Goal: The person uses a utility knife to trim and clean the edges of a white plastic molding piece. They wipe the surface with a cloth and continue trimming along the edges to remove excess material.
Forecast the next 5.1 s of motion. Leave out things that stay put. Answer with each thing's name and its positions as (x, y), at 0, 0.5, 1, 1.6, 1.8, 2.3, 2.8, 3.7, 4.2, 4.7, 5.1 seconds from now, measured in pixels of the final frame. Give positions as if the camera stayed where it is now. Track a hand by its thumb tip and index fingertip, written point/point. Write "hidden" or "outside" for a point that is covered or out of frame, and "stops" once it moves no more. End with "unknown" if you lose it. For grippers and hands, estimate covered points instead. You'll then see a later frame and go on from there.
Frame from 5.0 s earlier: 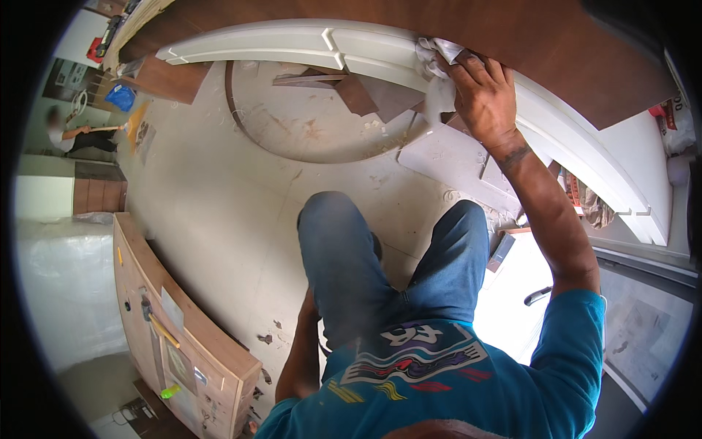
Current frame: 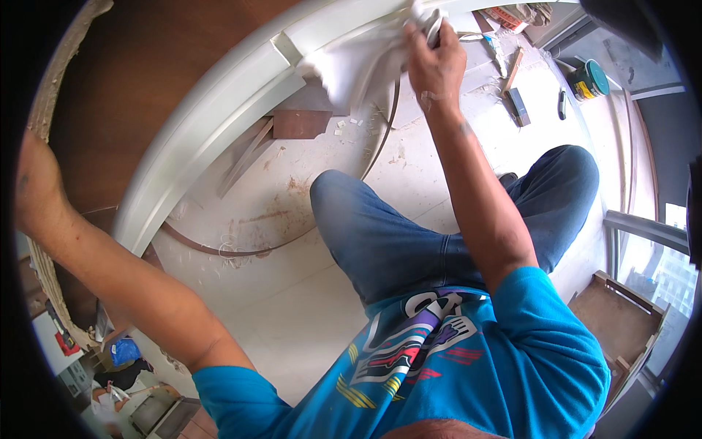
white cloth: (367, 60) (302, 88) (392, 167) (404, 170) stops
black utility knife: (562, 105) (562, 105) (562, 105) (562, 105) (562, 105) (562, 105) (562, 105) (563, 106) (571, 50) (563, 24) (561, 24)
right hand: (406, 27)/(413, 29) (313, 85)/(319, 59) (379, 135)/(389, 145) (443, 54)/(455, 39) outside (447, 14)/outside (547, 111)/(564, 115) (559, 96)/(561, 95) (567, 35)/(571, 26) (564, 6)/outside (561, 4)/outside

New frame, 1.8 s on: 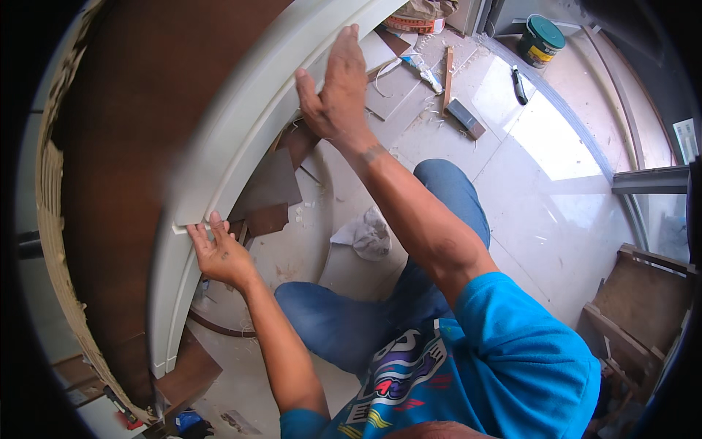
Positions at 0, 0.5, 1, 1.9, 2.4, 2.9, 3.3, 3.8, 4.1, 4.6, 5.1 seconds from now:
black utility knife: (519, 86) (519, 86) (519, 86) (508, 94) (478, 27) outside stops
left hand: (214, 211)/(191, 222) (196, 222)/(190, 232) (194, 229)/(190, 235) (195, 233)/(195, 242) (199, 228)/(200, 236) stops
right hand: (305, 72)/(348, 32) (296, 101)/(320, 48) (505, 99)/(525, 93) (499, 84)/(505, 80) (465, 12)/outside outside outside outside outside stops

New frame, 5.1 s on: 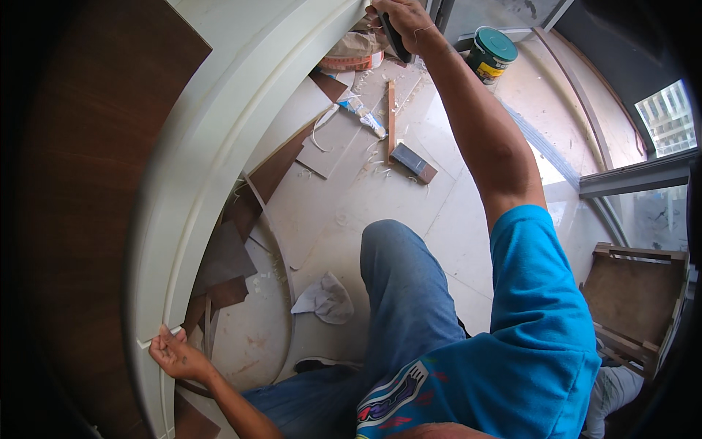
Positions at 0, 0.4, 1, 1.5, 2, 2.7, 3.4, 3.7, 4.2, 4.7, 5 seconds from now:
black utility knife: (391, 32) (386, 37) (379, 50) (373, 59) (360, 73) (345, 93) (334, 110) (325, 120) (308, 137) (296, 147) (288, 162)
right hand: (374, 5)/(365, 3) (364, 11)/(357, 2) (355, 22)/(346, 10) (351, 33)/(341, 30) (334, 47)/(324, 29) (318, 63)/(310, 44) (305, 80)/(297, 58) (295, 91)/(287, 66) (278, 114)/(272, 84) (271, 126)/(263, 94) (262, 141)/(255, 108)

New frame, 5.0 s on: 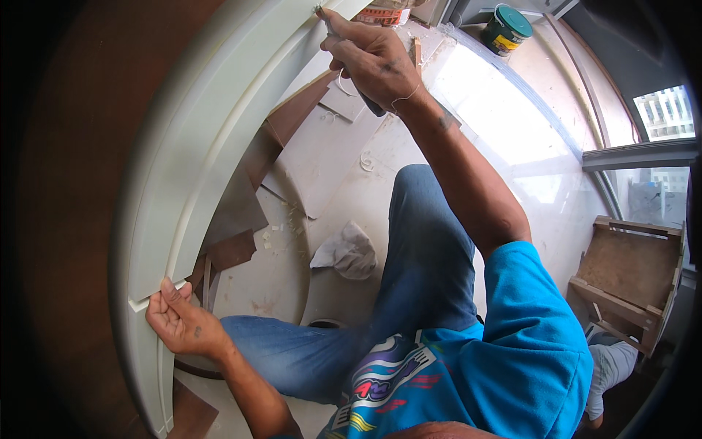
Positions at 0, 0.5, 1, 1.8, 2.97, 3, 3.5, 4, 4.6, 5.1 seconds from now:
black utility knife: (353, 72) (335, 87) (311, 93) (275, 122) (242, 190) (239, 192) (228, 218) (223, 230) (219, 238) (208, 257)
left hand: (164, 284)/(162, 286) (166, 285)/(163, 287) (167, 283)/(166, 286) (169, 281)/(166, 284) (173, 285)/(167, 275) (173, 286)/(167, 276) (171, 280)/(170, 271) (180, 283)/(168, 269) (191, 286)/(172, 259) (191, 287)/(175, 262)
right hand: (332, 44)/(321, 16) (319, 64)/(309, 33) (301, 91)/(289, 60) (272, 133)/(257, 99) (240, 197)/(222, 160) (238, 202)/(220, 164) (225, 227)/(206, 190) (218, 237)/(202, 200) (214, 247)/(199, 210) (209, 265)/(188, 231)

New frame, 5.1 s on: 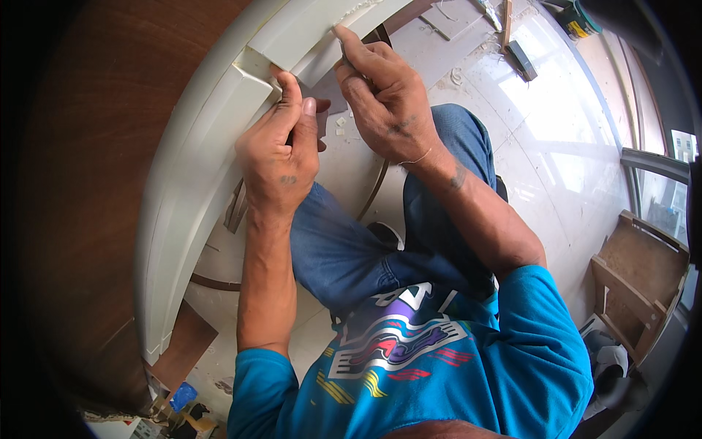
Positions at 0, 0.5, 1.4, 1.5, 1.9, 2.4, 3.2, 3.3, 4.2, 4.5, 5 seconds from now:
black utility knife: (353, 69) (320, 97) (445, 147) (478, 140) (515, 156) (538, 45) outside outside outside (499, 6) (502, 2)
left hand: (310, 101)/(302, 64) (302, 103)/(293, 64) (362, 110)/(349, 88) (347, 84)/(334, 52) (335, 67)/(331, 56) (294, 99)/(268, 76) (273, 85)/(261, 92) (274, 84)/(263, 91) (269, 87)/(260, 94) (266, 97)/(253, 98) (282, 79)/(273, 85)
right hand: (351, 77)/(339, 35) (322, 112)/(308, 68) (449, 168)/(429, 123) (476, 157)/(466, 117) (514, 171)/(508, 131) (548, 6)/outside outside outside outside outside outside

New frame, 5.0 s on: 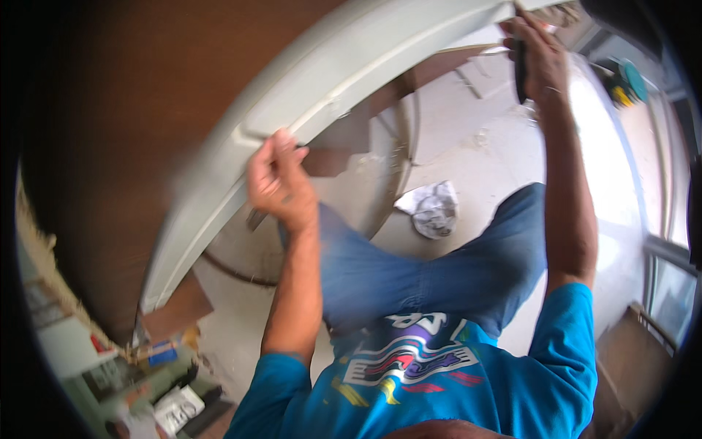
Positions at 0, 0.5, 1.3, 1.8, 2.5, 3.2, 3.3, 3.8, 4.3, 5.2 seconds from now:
black utility knife: (520, 64) (518, 55) (516, 60) (491, 59) (528, 54) (494, 59) (511, 67) (525, 52) (495, 68) (444, 94)
right hand: (533, 25)/(525, 16) (517, 10)/outside (508, 13)/outside (479, 31)/(472, 18) (521, 3)/outside (483, 28)/(473, 15) (505, 22)/(493, 8) (522, 3)/outside (484, 26)/(479, 10) (433, 59)/(426, 37)

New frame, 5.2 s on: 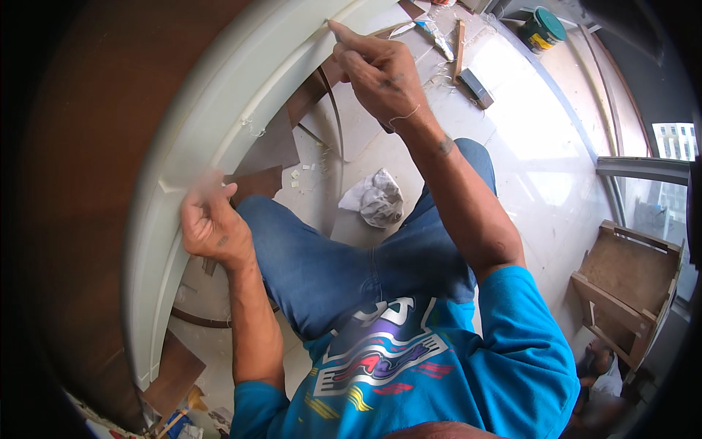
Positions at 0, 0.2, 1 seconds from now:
black utility knife: (361, 83) (349, 94) (311, 129)
right hand: (343, 52)/(332, 32) (331, 63)/(321, 41) (295, 107)/(287, 75)

